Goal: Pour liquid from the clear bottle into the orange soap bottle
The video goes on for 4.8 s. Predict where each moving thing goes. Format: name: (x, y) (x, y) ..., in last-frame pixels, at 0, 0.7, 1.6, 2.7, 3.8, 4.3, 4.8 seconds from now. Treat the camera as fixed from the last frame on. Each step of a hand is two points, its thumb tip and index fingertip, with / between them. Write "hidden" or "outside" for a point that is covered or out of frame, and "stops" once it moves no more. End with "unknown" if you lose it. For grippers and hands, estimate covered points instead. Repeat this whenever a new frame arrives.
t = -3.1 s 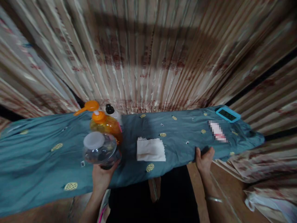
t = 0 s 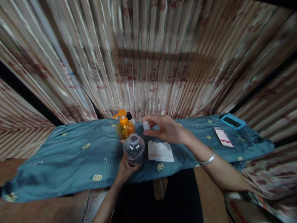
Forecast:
white bottle cap: (147, 126) (180, 149) stops
orange soap bottle: (125, 129) (125, 129) (127, 131) (161, 141) stops
orange pump with tube: (123, 118) (123, 118) (124, 118) (168, 125) stops
left hand: (139, 164)/(133, 154) (139, 164)/(133, 155) (138, 166)/(130, 156) (129, 174)/(122, 168) (165, 146)/(157, 137) stops
right hand: (144, 135)/(142, 127) (178, 147)/(180, 143) (125, 135)/(129, 122) (165, 142)/(167, 129) (163, 135)/(162, 130) (163, 135)/(164, 128) (163, 134)/(161, 127)

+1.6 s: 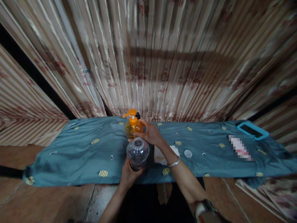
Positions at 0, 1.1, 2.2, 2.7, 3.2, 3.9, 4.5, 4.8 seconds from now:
clear plastic bottle: (138, 154) (140, 145) stops
orange soap bottle: (135, 130) (170, 144) stops
orange pump with tube: (133, 117) (178, 128) stops
left hand: (143, 166)/(136, 155) (134, 173)/(128, 166) (174, 149)/(165, 139) stops
right hand: (133, 134)/(137, 121) (174, 145)/(176, 131) (173, 138)/(172, 132) (173, 138)/(174, 131) (173, 137)/(171, 129) (170, 135)/(175, 130) (170, 135)/(177, 129) (172, 136)/(177, 130)

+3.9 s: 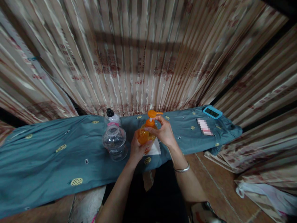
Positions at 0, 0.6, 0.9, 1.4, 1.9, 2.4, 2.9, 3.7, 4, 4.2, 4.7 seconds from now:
orange pump with tube: (151, 120) (151, 119) (151, 119) (169, 103) (174, 98) (227, 94) (194, 113) (173, 126) stops
left hand: (151, 139)/(143, 131) (151, 139)/(143, 131) (151, 139)/(143, 131) (151, 139)/(143, 130) (151, 139)/(143, 130) (150, 140)/(142, 131) (150, 141)/(141, 132) (151, 140)/(141, 130) (151, 140)/(140, 130) (149, 141)/(140, 131) (143, 160)/(135, 145)
right hand: (144, 127)/(150, 121) (145, 127)/(152, 120) (146, 127)/(152, 121) (161, 112)/(161, 106) (169, 104)/(169, 101) (217, 95)/(220, 94) unknown

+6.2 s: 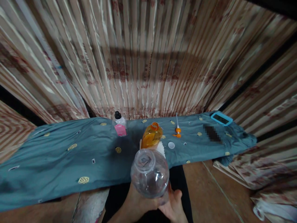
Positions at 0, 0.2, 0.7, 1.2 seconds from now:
clear plastic bottle: (151, 176) (164, 177) (180, 169) (178, 164)
left hand: (170, 202)/(163, 178) (183, 212)/(176, 188) (152, 148)/(137, 126) (159, 147)/(152, 134)
right hand: (179, 191)/(160, 178) (183, 195)/(176, 187) (195, 190)/(178, 176) (194, 185)/(182, 174)

